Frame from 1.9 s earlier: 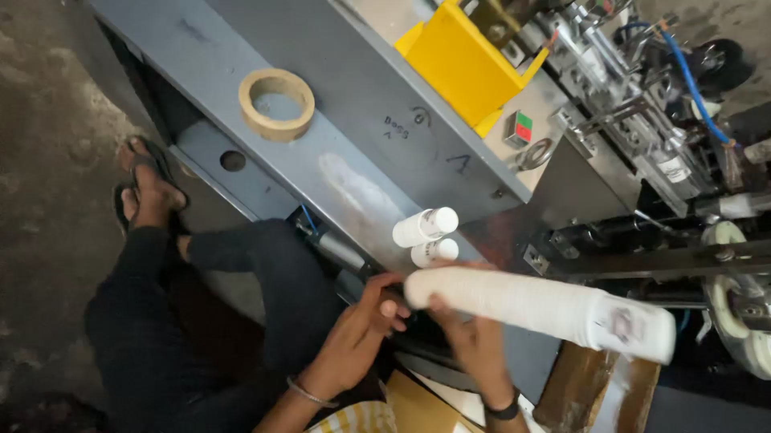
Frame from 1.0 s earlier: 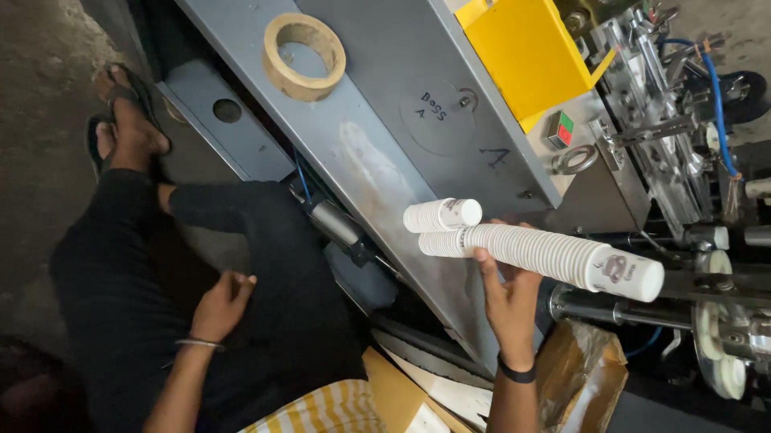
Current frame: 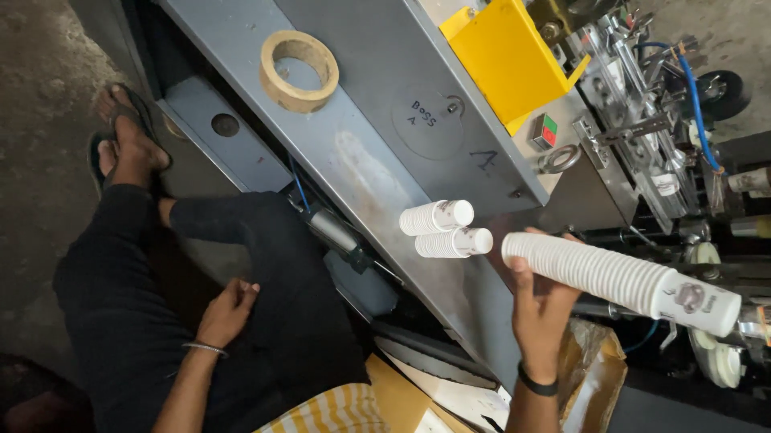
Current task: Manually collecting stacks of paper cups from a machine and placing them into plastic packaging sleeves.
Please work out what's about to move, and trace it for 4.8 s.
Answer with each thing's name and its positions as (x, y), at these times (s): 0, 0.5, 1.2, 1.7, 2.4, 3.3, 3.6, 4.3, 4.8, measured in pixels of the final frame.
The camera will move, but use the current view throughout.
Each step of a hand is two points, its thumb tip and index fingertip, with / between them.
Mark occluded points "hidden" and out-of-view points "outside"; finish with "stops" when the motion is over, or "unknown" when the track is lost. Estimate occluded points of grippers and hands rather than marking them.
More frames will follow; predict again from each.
tall white paper cup stack: (617, 279) (511, 266) (576, 280) (520, 260) stops
white paper cup stack: hidden (463, 265) (478, 294) stops
clear plastic sleeve: hidden hidden hidden hidden (617, 352) (281, 337) (303, 357) (291, 324) (332, 314)
left hand: (255, 286)/(247, 290) (254, 285)/(246, 287) (258, 284)/(249, 288) (257, 278)/(249, 280) (216, 285)/(213, 294) (338, 366)/(335, 368) (304, 358)/(304, 355) (302, 346)/(275, 368) (320, 342)/(330, 357)
right hand: (515, 260)/(553, 235) (480, 276)/(507, 252) (532, 270)/(584, 257) (512, 282)/(542, 263) (653, 339)/(658, 341) (346, 354)/(358, 311) (313, 337)/(321, 304) (302, 382)/(313, 368) (332, 359)/(325, 365)

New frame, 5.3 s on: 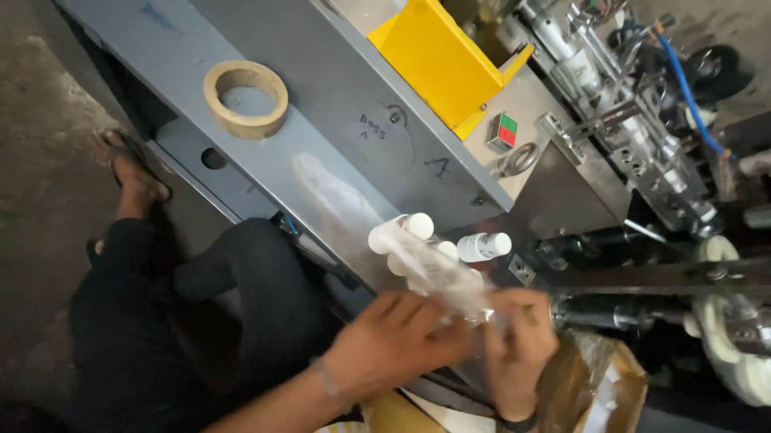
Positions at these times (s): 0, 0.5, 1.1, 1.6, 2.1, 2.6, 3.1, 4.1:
white paper cup stack: (443, 286) (418, 319) (307, 390) (335, 367) (322, 386) outside hidden hidden
clear plastic sleeve: (436, 272) (424, 314) (309, 372) (335, 355) (321, 386) outside hidden hidden
clear plastic sleeve: hidden hidden hidden hidden hidden (406, 340) (305, 362) (288, 341)
left hand: (438, 339)/(451, 332) (374, 346)/(390, 328) (316, 360)/(320, 325) (337, 368)/(334, 323) (312, 353)/(313, 352) (300, 355)/(304, 357) (285, 359)/(294, 357) (291, 334)/(280, 334)
right hand: (485, 311)/(490, 297) (407, 379)/(406, 365) (335, 340)/(337, 321) (335, 326)/(344, 311) (336, 332)/(324, 312) (384, 369)/(376, 314) (293, 378)/(288, 326) (305, 368)/(310, 360)

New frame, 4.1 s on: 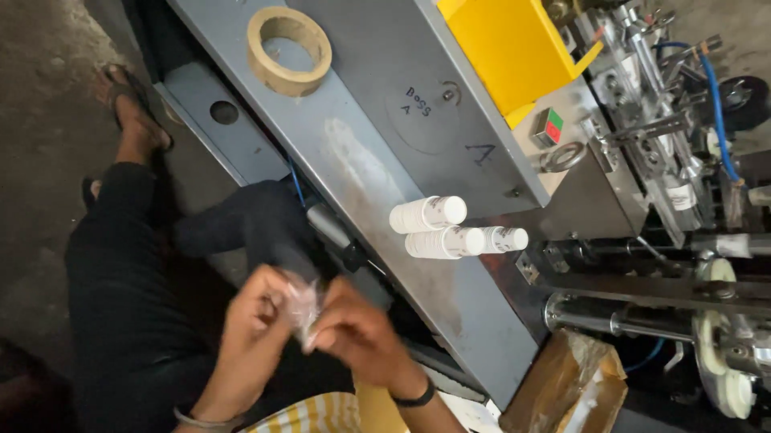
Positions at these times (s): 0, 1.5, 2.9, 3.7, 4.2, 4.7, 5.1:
white paper cup stack: (445, 243) (417, 367) hidden hidden hidden hidden hidden
clear plastic sleeve: (302, 308) (416, 365) hidden hidden hidden hidden hidden
white paper cup stack: hidden hidden outside (721, 280) (530, 243) (392, 284) (446, 249)
left hand: (306, 302)/(295, 301) (349, 330)/(368, 307) unknown
right hand: (319, 337)/(323, 331) (289, 393)/(314, 376) (765, 352)/outside (648, 313)/(722, 291) (489, 234)/(522, 222) (375, 299)/(406, 251) (424, 257)/(461, 232)

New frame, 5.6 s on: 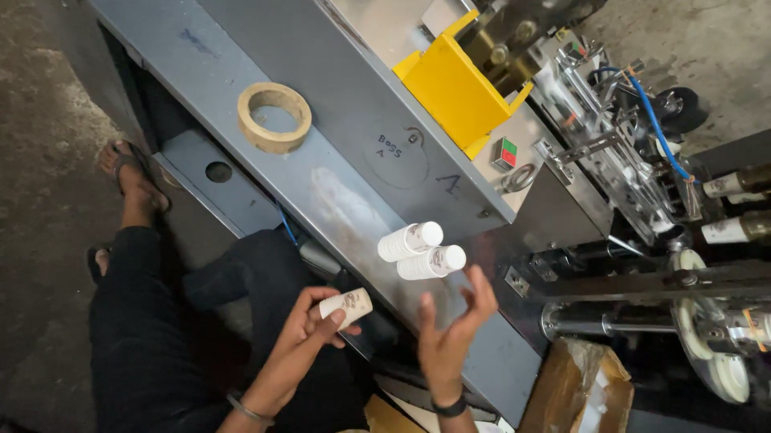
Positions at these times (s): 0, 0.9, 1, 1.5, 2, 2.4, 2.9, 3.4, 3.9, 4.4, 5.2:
short white paper cup stack: (346, 308) (482, 245) stops
clear plastic sleeve: hidden hidden hidden (592, 398) (566, 377) (299, 288) (298, 326) (235, 278) (325, 286) (315, 285) (309, 324)
left hand: (342, 314)/(344, 300) (232, 304)/(244, 312) (222, 315)/(226, 324) (245, 312)/(235, 308) (239, 310)/(229, 305) (287, 314)/(299, 297) (264, 334)/(259, 332) (184, 308)/(191, 299) (305, 349)/(303, 339) (283, 308)/(279, 291) (279, 323)/(284, 316)
right hand: (416, 298)/(465, 272) (484, 265)/(516, 245) (499, 272)/(537, 251) (586, 404)/(590, 395) (574, 373)/(574, 373) (301, 302)/(310, 294) (302, 306)/(318, 299) (465, 304)/(465, 306) (322, 348)/(341, 332) (317, 328)/(323, 326) (329, 330)/(328, 337)

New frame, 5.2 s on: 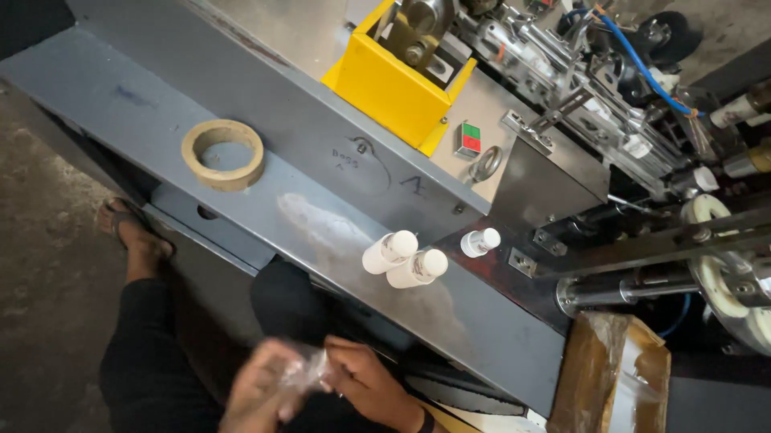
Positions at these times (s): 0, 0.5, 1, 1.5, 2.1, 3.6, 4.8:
white paper cup stack: (417, 268) (417, 268) (424, 315) (399, 394) (327, 412) hidden hidden
clear plastic sleeve: (306, 368) (334, 327) (419, 317) (398, 394) (325, 413) hidden hidden
left hand: (279, 370)/(283, 361) (339, 371)/(328, 362) (392, 352)/(401, 336) (362, 382)/(350, 371) (348, 380)/(350, 357) (271, 390)/(275, 392) (311, 367)/(310, 351)
right hand: (320, 375)/(323, 381) (354, 368)/(365, 353) (435, 324)/(435, 298) outside (351, 383)/(348, 371) (351, 363)/(357, 353) (443, 354)/(443, 322)

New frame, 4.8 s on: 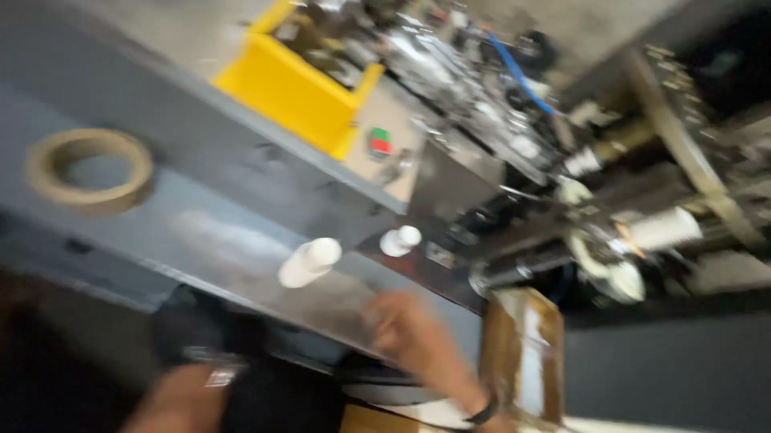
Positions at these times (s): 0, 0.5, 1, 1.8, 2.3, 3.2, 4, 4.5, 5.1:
short white paper cup stack: (400, 241) (400, 241) (400, 241) (400, 241) (383, 234) hidden hidden hidden hidden
clear plastic sleeve: (207, 361) (125, 344) (74, 376) (97, 365) (103, 369) (107, 372) (105, 371) (107, 367) (110, 362)
white paper cup stack: (660, 231) (702, 209) (560, 231) (348, 264) (408, 220) (321, 280) (328, 269) stops
left hand: (251, 391)/(247, 374) (169, 358)/(172, 342) (136, 387)/(136, 374) (138, 405)/(135, 400) (142, 406)/(139, 391) (148, 409)/(140, 392) (153, 408)/(142, 394) (145, 410)/(138, 399) (149, 400)/(143, 390)
right hand: (388, 343)/(384, 313) (664, 217)/(717, 209) unknown

